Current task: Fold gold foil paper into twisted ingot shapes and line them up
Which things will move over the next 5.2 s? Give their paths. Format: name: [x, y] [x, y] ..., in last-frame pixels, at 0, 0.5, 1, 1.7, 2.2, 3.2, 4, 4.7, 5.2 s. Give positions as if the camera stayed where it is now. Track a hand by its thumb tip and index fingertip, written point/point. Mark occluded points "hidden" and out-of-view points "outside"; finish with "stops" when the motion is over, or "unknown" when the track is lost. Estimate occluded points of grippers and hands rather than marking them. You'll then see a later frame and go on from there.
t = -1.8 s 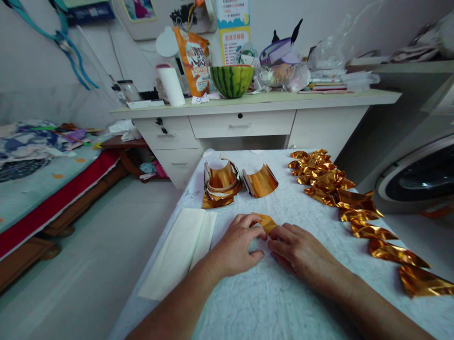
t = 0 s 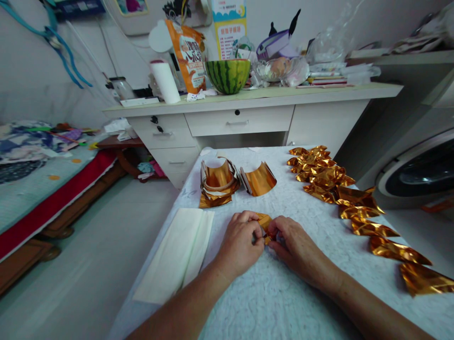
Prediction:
left hand: [257, 239]/[261, 243] [257, 239]/[263, 240] [257, 240]/[263, 239] [258, 237]/[261, 242] [259, 237]/[262, 239] [254, 238]/[264, 224] [256, 238]/[266, 229] [254, 227]/[261, 215] [247, 219]/[249, 207]

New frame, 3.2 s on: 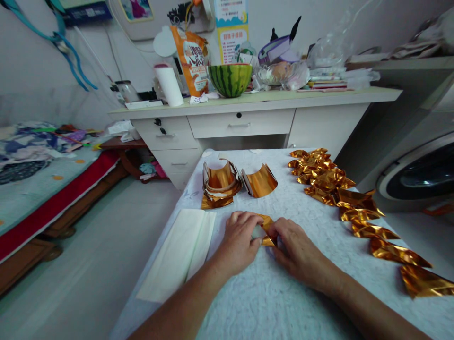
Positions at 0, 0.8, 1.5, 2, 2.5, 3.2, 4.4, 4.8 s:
left hand: [256, 239]/[265, 225] [257, 239]/[267, 230] [256, 229]/[262, 216] [248, 220]/[251, 208] [255, 226]/[260, 223] [258, 235]/[261, 236] [261, 238]/[264, 243] [261, 235]/[263, 238]
right hand: [278, 247]/[272, 243] [281, 244]/[271, 240] [276, 245]/[272, 241] [275, 239]/[272, 241] [283, 234]/[277, 241] [286, 244]/[280, 245] [284, 236]/[282, 243] [284, 233]/[283, 243]

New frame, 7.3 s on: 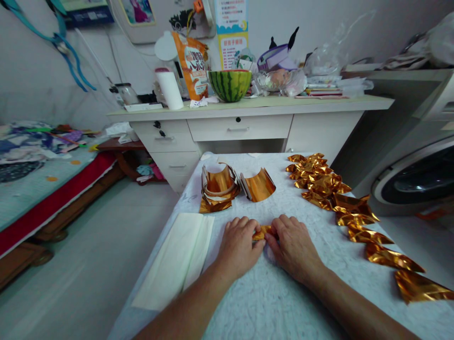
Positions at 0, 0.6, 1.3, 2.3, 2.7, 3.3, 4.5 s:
left hand: [262, 240]/[259, 236] [256, 235]/[260, 234] [254, 234]/[260, 233] [259, 241]/[262, 235] [260, 237]/[262, 234] [257, 235]/[264, 235] [256, 237]/[263, 239]
right hand: [269, 233]/[273, 236] [265, 234]/[272, 234] [283, 232]/[281, 225] [279, 241]/[275, 235] [278, 236]/[275, 237] [284, 237]/[274, 237] [282, 235]/[283, 240]

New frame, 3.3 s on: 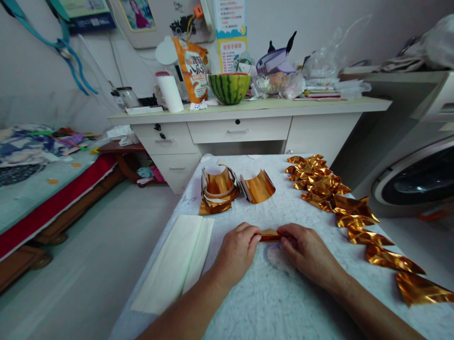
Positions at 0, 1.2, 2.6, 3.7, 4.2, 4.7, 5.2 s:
gold foil paper ingot: [270, 235] [269, 239] [275, 243] [274, 241] [274, 243] [274, 247] [275, 248]
left hand: [257, 237]/[264, 237] [256, 239]/[263, 241] [263, 246]/[263, 246] [260, 239]/[256, 240] [263, 244]/[258, 241] [265, 251]/[258, 245] [264, 250]/[257, 246]
right hand: [284, 239]/[274, 239] [281, 236]/[283, 242] [286, 232]/[285, 241] [293, 244]/[288, 245] [292, 246]/[287, 246] [291, 246]/[287, 245] [292, 249]/[289, 249]

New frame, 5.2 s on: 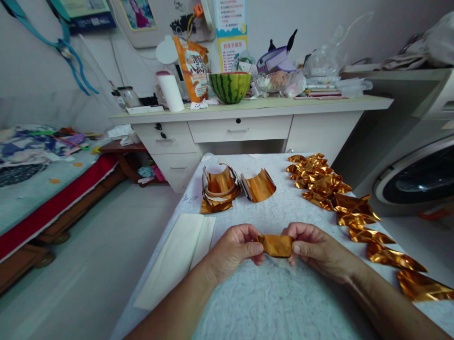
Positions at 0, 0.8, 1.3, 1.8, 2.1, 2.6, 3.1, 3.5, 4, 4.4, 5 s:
gold foil paper ingot: [276, 246] [276, 247] [277, 247] [276, 245] [276, 236] [276, 236] [292, 224] [352, 190] [351, 196] [345, 193] [345, 193]
left hand: [265, 248]/[259, 244] [268, 250]/[259, 245] [269, 247]/[259, 245] [266, 248]/[260, 243] [261, 248]/[269, 255] [268, 247]/[263, 229] [267, 246]/[268, 234] [265, 251]/[271, 242] [263, 252]/[271, 248] stops
right hand: [293, 247]/[290, 247] [289, 247]/[290, 244] [289, 247]/[290, 245] [289, 240]/[287, 236] [286, 231]/[283, 229] [285, 231]/[285, 233] [303, 217]/[302, 220] [371, 198]/[369, 191] [367, 196]/[365, 192] [367, 196]/[367, 190] [300, 214]/[295, 215]

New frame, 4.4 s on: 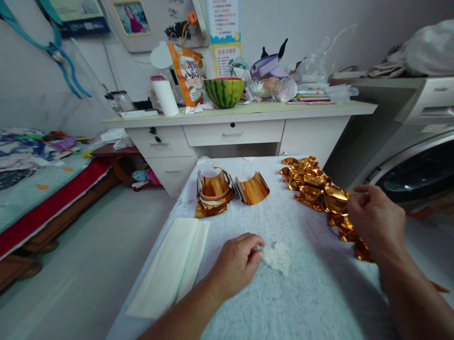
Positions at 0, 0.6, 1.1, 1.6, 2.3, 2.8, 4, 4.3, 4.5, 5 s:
gold foil sheet with white back: [253, 190] [253, 190] [253, 190] [254, 188] [253, 187] [257, 216] [260, 232] [264, 233] [264, 233] [266, 249]
left hand: [257, 254]/[265, 251] [257, 254]/[265, 252] [253, 248]/[259, 250] [250, 246]/[256, 248] [250, 247]/[257, 249] [235, 236]/[233, 213] [239, 237]/[237, 220] [237, 236]/[241, 233] [239, 231]/[242, 234] [236, 225]/[243, 222]
right hand: [354, 197]/[355, 191] [292, 216]/[287, 217] [270, 206]/[267, 205] [248, 207]/[250, 206] [261, 198]/[260, 204] [280, 234]/[272, 239] [284, 218]/[282, 221] [287, 220]/[284, 220] [290, 226]/[285, 224] [285, 251]/[294, 249]

